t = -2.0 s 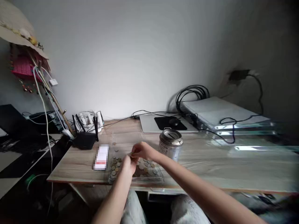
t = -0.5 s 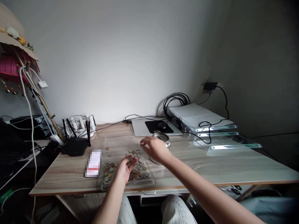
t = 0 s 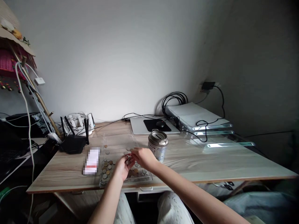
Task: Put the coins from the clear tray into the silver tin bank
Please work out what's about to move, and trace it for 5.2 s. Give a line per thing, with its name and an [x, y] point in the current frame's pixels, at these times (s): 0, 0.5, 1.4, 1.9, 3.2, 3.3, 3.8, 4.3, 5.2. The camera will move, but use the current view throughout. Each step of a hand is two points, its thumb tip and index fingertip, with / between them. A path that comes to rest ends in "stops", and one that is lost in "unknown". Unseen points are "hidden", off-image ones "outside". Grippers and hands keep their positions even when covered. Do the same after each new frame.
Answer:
left hand: [129, 157]/[129, 155] [132, 157]/[132, 158] [130, 156]/[131, 156] [128, 155]/[131, 154] [126, 154]/[130, 154] [126, 154]/[130, 154] [123, 152]/[129, 152] [123, 150]/[131, 152] [122, 146]/[121, 142]
right hand: [134, 154]/[134, 156] [159, 133]/[160, 134] [134, 156]/[132, 157] [160, 134]/[159, 135] [158, 133]/[159, 132] [160, 134]/[160, 134] [144, 140]/[143, 139] [137, 151]/[135, 152] unknown

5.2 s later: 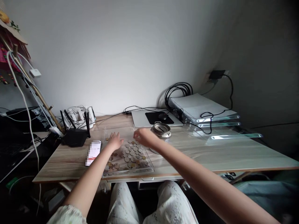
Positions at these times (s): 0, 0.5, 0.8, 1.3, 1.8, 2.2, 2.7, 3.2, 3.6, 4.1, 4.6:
handful of coins: hidden hidden hidden hidden hidden [124, 154] [128, 154] [130, 157] [129, 158] [130, 158] [132, 158]
left hand: [123, 139]/[122, 135] [124, 164]/[123, 157] [124, 166]/[124, 159] [125, 170]/[130, 167] [123, 171]/[127, 172] [127, 151]/[128, 149] [129, 150]/[131, 150] [132, 150]/[134, 151] [135, 149]/[134, 153] [134, 149]/[137, 154] [136, 154]/[137, 153]

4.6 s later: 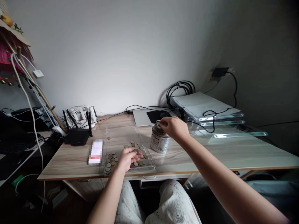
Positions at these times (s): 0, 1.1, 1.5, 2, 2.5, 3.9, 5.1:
handful of coins: [134, 156] [132, 154] [131, 154] [131, 152] [131, 149] [132, 149] hidden
left hand: [138, 152]/[138, 151] [133, 152]/[135, 147] [130, 146]/[131, 145] [130, 146]/[134, 146] [127, 144]/[132, 145] [125, 142]/[133, 144] [128, 157]/[125, 156]
right hand: [160, 124]/[161, 124] [162, 125]/[160, 124] [134, 152]/[134, 152] [163, 123]/[163, 124] [134, 150]/[132, 148] [136, 151]/[134, 152] [132, 159]/[133, 157]

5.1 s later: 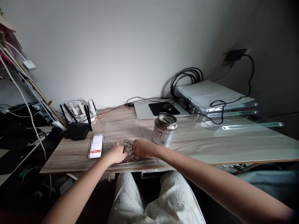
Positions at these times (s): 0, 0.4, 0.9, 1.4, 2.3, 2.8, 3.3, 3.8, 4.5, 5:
handful of coins: hidden hidden hidden hidden [116, 146] [116, 148] [117, 147] [117, 148] [129, 146] [130, 149]
left hand: [128, 151]/[125, 150] [130, 157]/[132, 157] [127, 162]/[130, 165] [125, 150]/[128, 148] [117, 142]/[117, 141] [118, 143]/[119, 142] [118, 143]/[120, 142] [118, 143]/[119, 142] [128, 142]/[130, 141] [133, 140]/[135, 143]
right hand: [133, 153]/[133, 151] [140, 160]/[134, 155] [145, 159]/[142, 158] [152, 159]/[150, 159] [128, 146]/[127, 145] [143, 158]/[141, 162] [150, 156]/[143, 155] [154, 158]/[149, 161] [137, 133]/[135, 133] [168, 118]/[167, 118]

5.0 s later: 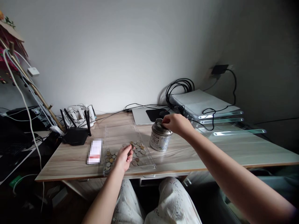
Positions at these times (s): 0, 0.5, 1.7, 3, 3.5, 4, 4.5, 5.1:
left hand: [132, 145]/[134, 148] [133, 146]/[132, 149] [133, 147]/[136, 149] [133, 154]/[135, 147] [136, 149]/[136, 150] stops
right hand: [165, 124]/[164, 125] [134, 146]/[131, 147] [133, 147]/[131, 147] [153, 127]/[152, 126] [162, 120]/[159, 117] [135, 151]/[135, 150] [163, 124]/[162, 123] [154, 127]/[152, 126]

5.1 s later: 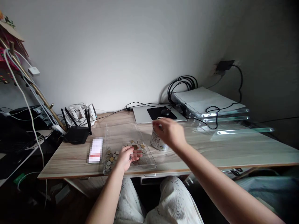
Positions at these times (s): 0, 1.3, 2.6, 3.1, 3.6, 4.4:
left hand: [135, 147]/[138, 148] [126, 142]/[131, 143] [126, 143]/[132, 141] [126, 143]/[128, 141] [126, 160]/[126, 156] [133, 165]/[136, 162]
right hand: [154, 125]/[152, 125] [131, 152]/[129, 150] [154, 126]/[150, 126] [148, 128]/[147, 128] unknown

